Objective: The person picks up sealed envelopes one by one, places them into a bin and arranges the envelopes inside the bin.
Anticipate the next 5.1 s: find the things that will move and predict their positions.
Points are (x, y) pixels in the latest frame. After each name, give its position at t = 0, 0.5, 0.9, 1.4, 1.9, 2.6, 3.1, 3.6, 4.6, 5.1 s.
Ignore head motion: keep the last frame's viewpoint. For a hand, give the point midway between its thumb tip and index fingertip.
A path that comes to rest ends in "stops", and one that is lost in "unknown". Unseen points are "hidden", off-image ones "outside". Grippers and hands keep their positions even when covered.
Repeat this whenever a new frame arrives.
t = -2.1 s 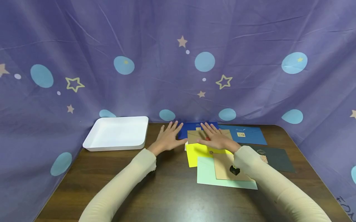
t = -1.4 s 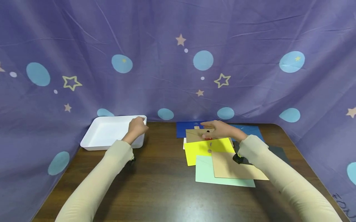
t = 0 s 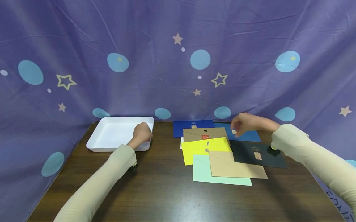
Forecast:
white plastic tray: (121, 133) (134, 136) (139, 137) (143, 138) (143, 137) (143, 142) stops
left hand: (146, 137) (157, 140) (162, 141) (167, 141) (169, 146) (168, 152) (162, 146) (129, 130) (111, 138) (111, 142)
right hand: (229, 134) (239, 138) (243, 142) (244, 144) (243, 145) (244, 147) (245, 147) (247, 147) (248, 149) (248, 150)

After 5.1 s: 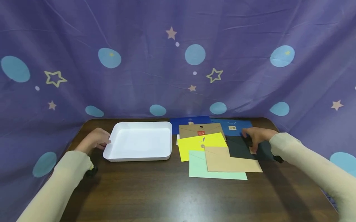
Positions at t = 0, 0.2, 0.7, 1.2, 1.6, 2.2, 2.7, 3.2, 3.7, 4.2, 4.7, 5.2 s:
black envelope with gold emblem: (253, 149) (253, 149) (253, 149) (253, 149) (253, 148) (250, 144) (245, 142) (233, 132) (210, 121) (189, 116) (179, 120) (157, 122)
right hand: (244, 145) (244, 145) (245, 146) (245, 145) (248, 140) (255, 133) (248, 132) (234, 123) (214, 111) (195, 107) (183, 111) (163, 114)

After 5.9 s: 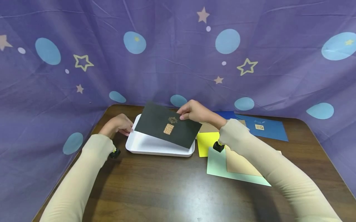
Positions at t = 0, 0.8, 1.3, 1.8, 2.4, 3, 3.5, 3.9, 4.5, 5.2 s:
black envelope with gold emblem: (169, 126) (164, 133) (165, 137) (166, 140) (167, 141) (167, 142) (166, 143) stops
right hand: (174, 117) (166, 122) (166, 125) (166, 129) (168, 130) (168, 131) (168, 132) (170, 132) (169, 131) (182, 125)

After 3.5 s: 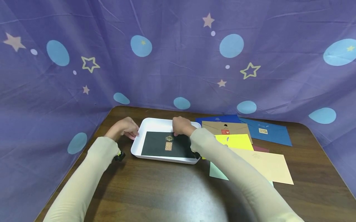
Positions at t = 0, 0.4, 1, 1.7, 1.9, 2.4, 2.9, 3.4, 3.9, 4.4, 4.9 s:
right hand: (171, 134) (174, 134) (173, 133) (185, 127) (196, 128) (226, 140) (245, 152) (253, 161) (258, 162) stops

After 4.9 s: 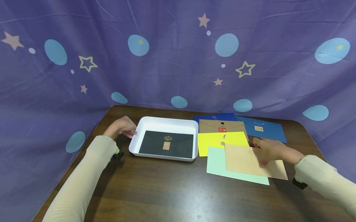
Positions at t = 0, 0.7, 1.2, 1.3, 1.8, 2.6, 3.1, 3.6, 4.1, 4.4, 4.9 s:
tan envelope: (255, 162) (255, 162) (255, 163) (255, 163) (255, 162) (253, 158) (234, 138) (217, 127) (196, 116) (185, 114) (173, 117)
right hand: (253, 158) (256, 153) (259, 152) (258, 152) (260, 151) (257, 147) (243, 133) (227, 123) (209, 114) (199, 112) (188, 113)

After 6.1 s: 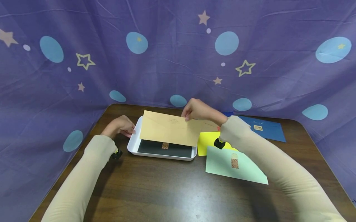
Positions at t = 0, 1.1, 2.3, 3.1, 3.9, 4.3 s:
tan envelope: (171, 128) (168, 133) (167, 135) stops

